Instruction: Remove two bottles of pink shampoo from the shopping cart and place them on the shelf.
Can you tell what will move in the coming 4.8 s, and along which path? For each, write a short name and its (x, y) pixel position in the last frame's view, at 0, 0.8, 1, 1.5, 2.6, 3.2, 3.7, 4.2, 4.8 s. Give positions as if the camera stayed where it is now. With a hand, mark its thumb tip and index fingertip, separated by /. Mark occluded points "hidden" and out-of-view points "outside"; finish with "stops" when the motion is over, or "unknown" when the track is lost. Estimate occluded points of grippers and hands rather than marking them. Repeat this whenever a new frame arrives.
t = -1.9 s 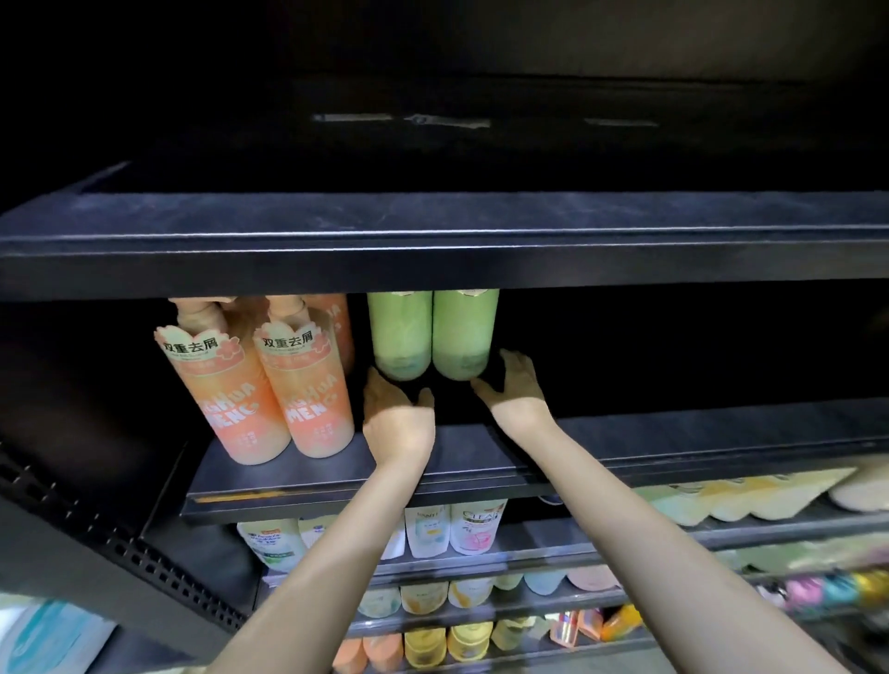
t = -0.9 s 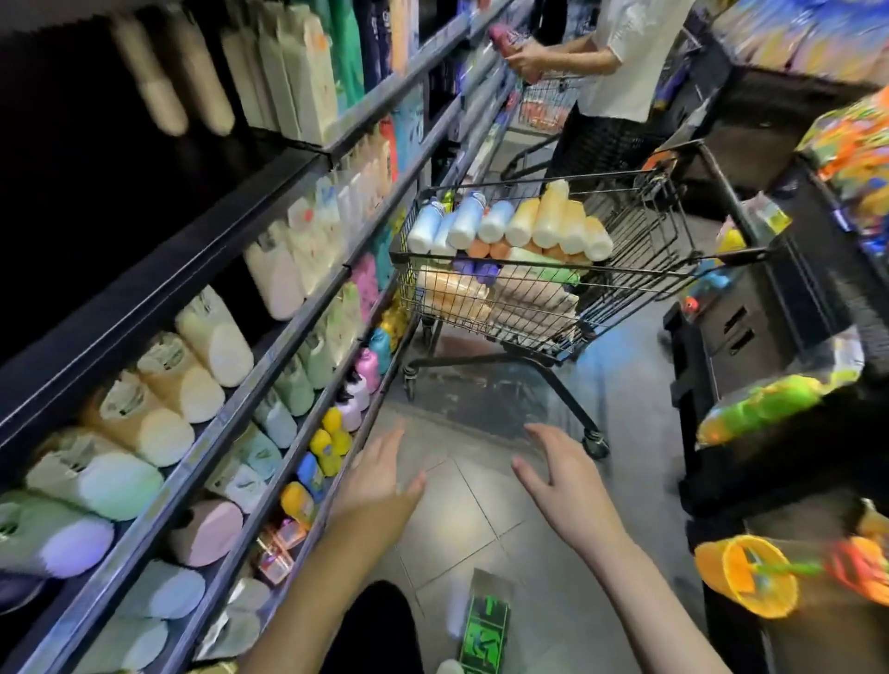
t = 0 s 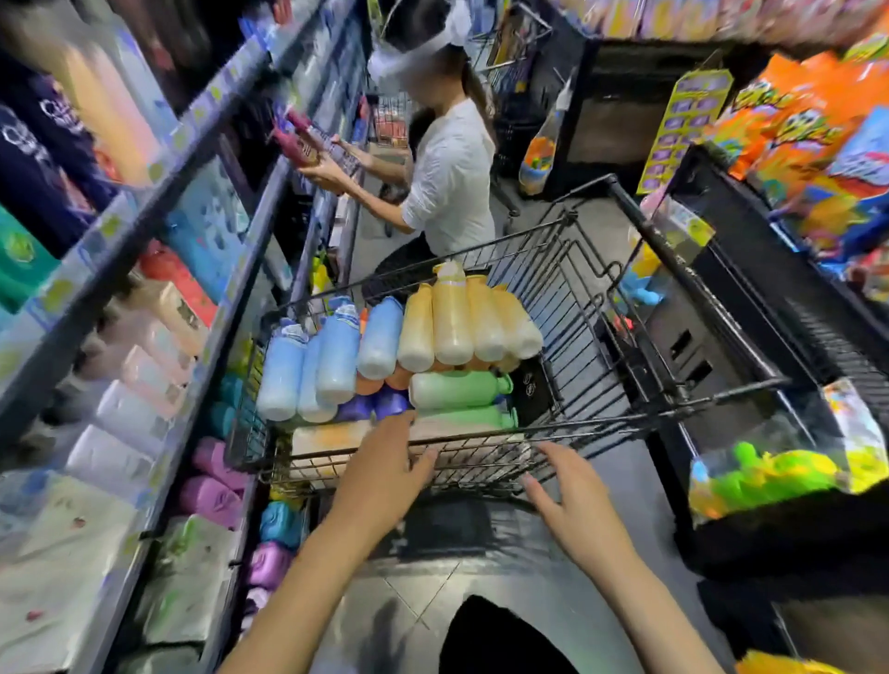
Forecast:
pale pink shampoo pump bottle: (465, 438) (457, 438) (464, 447) (451, 422) (525, 469) (529, 440) (541, 361) (486, 441) hidden
pale pink shampoo pump bottle: (473, 453) (473, 453) (473, 453) (473, 453) (476, 450) (444, 414) (441, 350) (401, 509) hidden
left hand: (434, 444)/(418, 405) (446, 415)/(442, 402) (467, 446)/(465, 423) (466, 410)/(461, 407) (470, 451)/(463, 427) (453, 411)/(443, 397) (452, 340)/(445, 336) (416, 518)/(394, 496) unknown
right hand: (521, 473)/(531, 440) (501, 428)/(512, 433) (509, 418)/(511, 431) (506, 403)/(511, 410) (569, 399)/(543, 414) (578, 373)/(536, 380) (566, 289)/(522, 313) (465, 379)/(436, 415) unknown

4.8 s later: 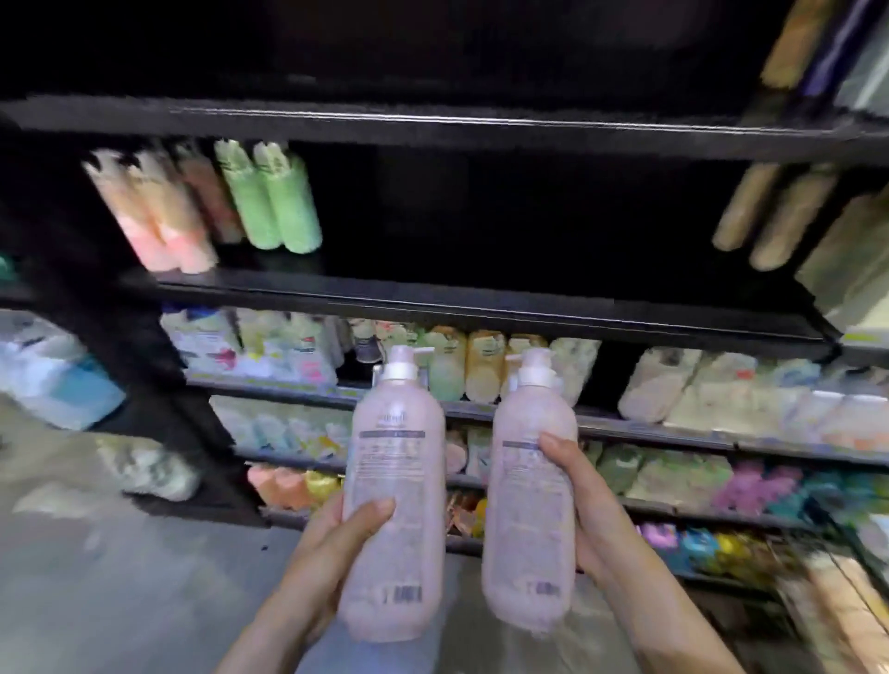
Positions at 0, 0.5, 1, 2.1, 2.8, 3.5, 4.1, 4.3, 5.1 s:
pale pink shampoo pump bottle: (531, 500) (398, 385) (330, 271) (294, 220) (360, 229) (376, 222) (387, 228) (395, 234) (398, 230)
pale pink shampoo pump bottle: (394, 503) (292, 379) (231, 263) (245, 226) (301, 227) (331, 222) (335, 223) (342, 225) (348, 224)
left hand: (394, 518)/(401, 497) (284, 378)/(296, 375) (223, 255)/(237, 257) (236, 239)/(246, 236) (291, 241)/(299, 230) (335, 250)/(312, 250) (344, 229)/(331, 213) (353, 242)/(325, 216) (344, 245)/(334, 227)
right hand: (531, 460)/(496, 462) (377, 346)/(375, 369) (308, 227)/(313, 254) (267, 214)/(307, 197) (326, 216)/(375, 212) (352, 229)/(390, 201) (358, 238)/(394, 216) (366, 240)/(401, 228) (383, 245)/(407, 224)

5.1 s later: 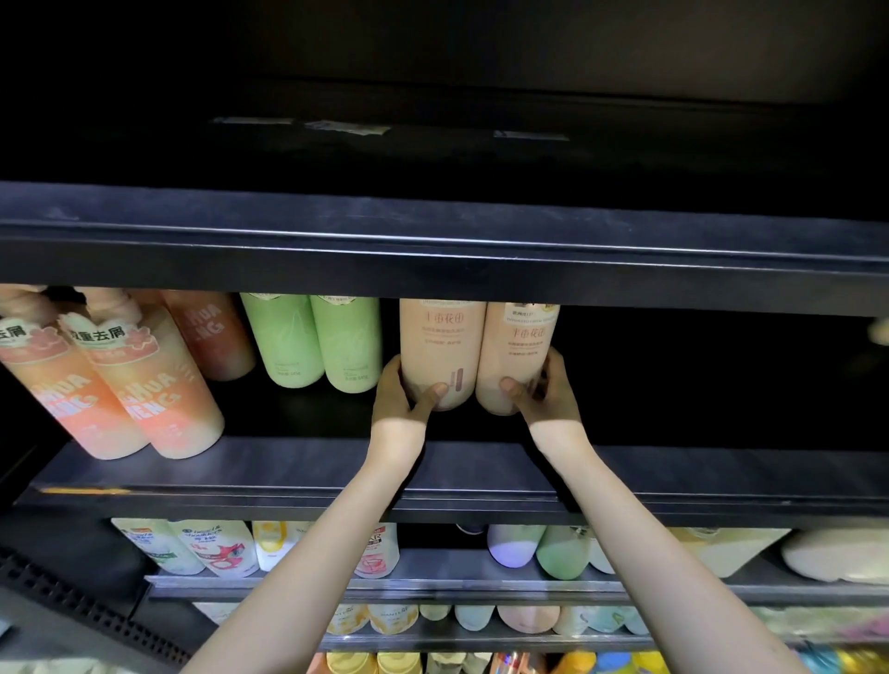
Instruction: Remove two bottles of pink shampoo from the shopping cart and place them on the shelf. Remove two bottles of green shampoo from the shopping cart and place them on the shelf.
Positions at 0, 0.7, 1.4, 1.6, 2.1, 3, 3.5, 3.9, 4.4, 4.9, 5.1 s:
left hand: (440, 387)/(415, 354) (435, 409)/(396, 379) outside outside outside outside outside outside outside unknown
right hand: (498, 383)/(526, 345) (502, 386)/(541, 358) outside outside outside unknown

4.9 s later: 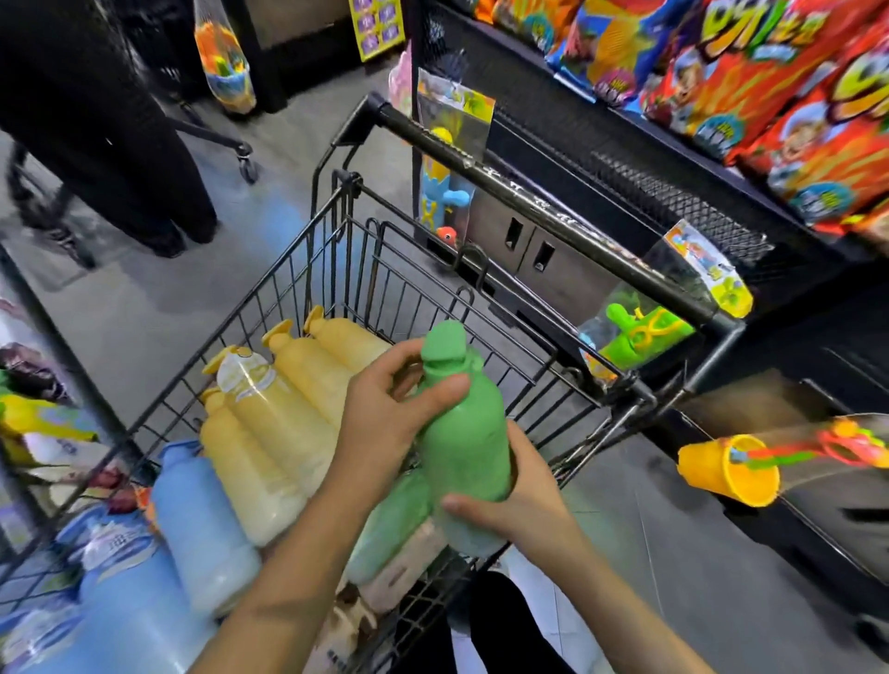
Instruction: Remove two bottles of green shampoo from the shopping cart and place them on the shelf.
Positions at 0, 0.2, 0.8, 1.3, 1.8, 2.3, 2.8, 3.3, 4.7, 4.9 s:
green shampoo pump bottle: (464, 442) (491, 429) (517, 421) (509, 433) (466, 429) outside hidden hidden hidden hidden
green shampoo pump bottle: (390, 523) (390, 523) (405, 496) (368, 517) outside hidden hidden hidden hidden hidden
left hand: (467, 381)/(455, 338) (422, 393)/(425, 381) (417, 536)/(382, 498) (412, 532)/(368, 487) (355, 581)/(283, 608) unknown
right hand: (442, 509)/(465, 432) (478, 494)/(498, 423) (494, 455)/(520, 410) (483, 456)/(512, 412) (444, 470)/(422, 408) outside unknown

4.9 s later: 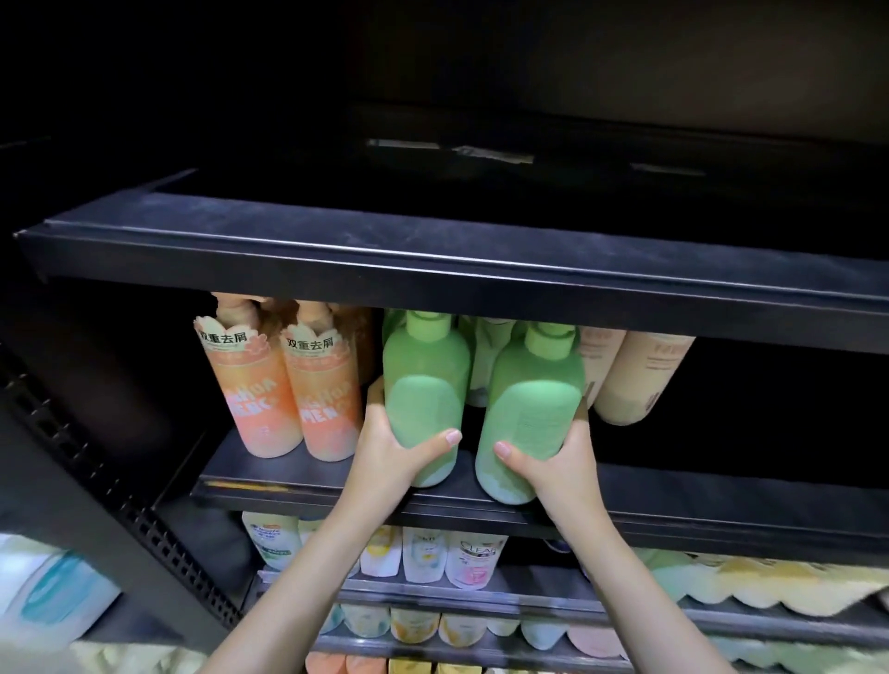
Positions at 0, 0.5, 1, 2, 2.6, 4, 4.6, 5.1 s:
green shampoo pump bottle: (531, 411) (531, 411) (532, 415) (532, 419) (527, 416) (495, 395) (492, 391) hidden
green shampoo pump bottle: (425, 396) (422, 399) (429, 402) (427, 406) (430, 403) (411, 386) (410, 382) hidden
left hand: (452, 438)/(407, 398) (424, 425)/(405, 409) (457, 434)/(414, 409) (453, 449)/(403, 406) (470, 437)/(403, 402) (431, 452)/(402, 431) (484, 587)/(501, 531) outside
right hand: (491, 451)/(528, 406) (480, 463)/(543, 419) (505, 477)/(531, 424) (492, 476)/(533, 431) (497, 470)/(525, 422) (473, 462)/(502, 456) (574, 617)/(598, 571) outside

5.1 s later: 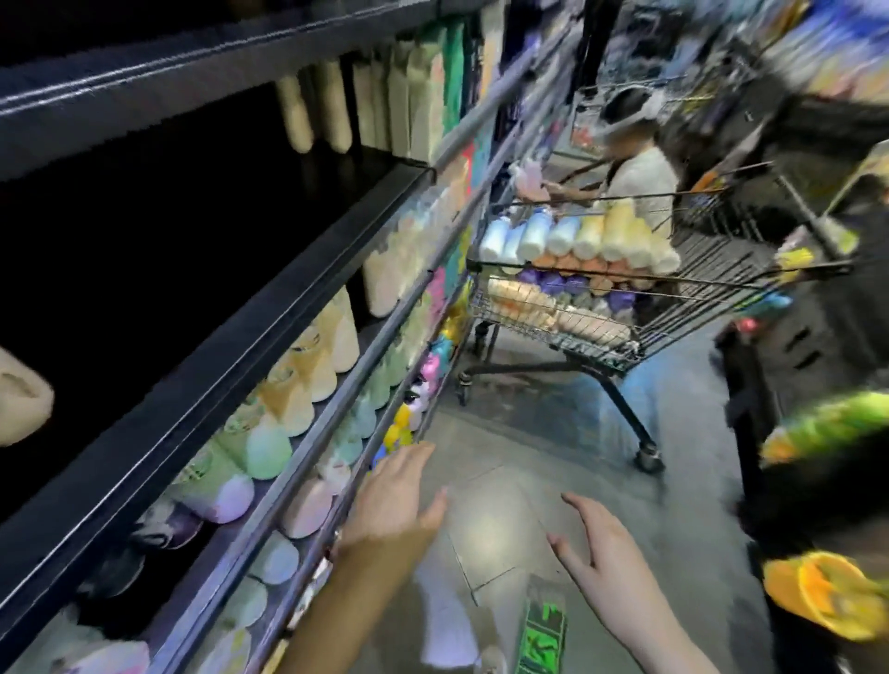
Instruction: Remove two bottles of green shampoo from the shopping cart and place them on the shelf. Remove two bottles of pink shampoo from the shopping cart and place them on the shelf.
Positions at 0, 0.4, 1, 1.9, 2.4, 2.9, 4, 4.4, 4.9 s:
pale pink shampoo pump bottle: (594, 328) (594, 328) (594, 328) (594, 328) (596, 329) (592, 317) (691, 259) stops
left hand: (445, 474)/(430, 427) (521, 406)/(506, 372) (587, 262)/(580, 248) (595, 283)/(590, 285) (581, 331)/(591, 319) (591, 317)/(586, 320) (591, 316)/(585, 310) (586, 322)/(589, 317) (587, 293)/(591, 299)
right hand: (549, 534)/(557, 495) (613, 420)/(620, 395) (658, 298)/(668, 292) (660, 277)/(665, 290) (661, 277)/(661, 291) (660, 274)/(658, 287) (702, 240)/(703, 255) stops

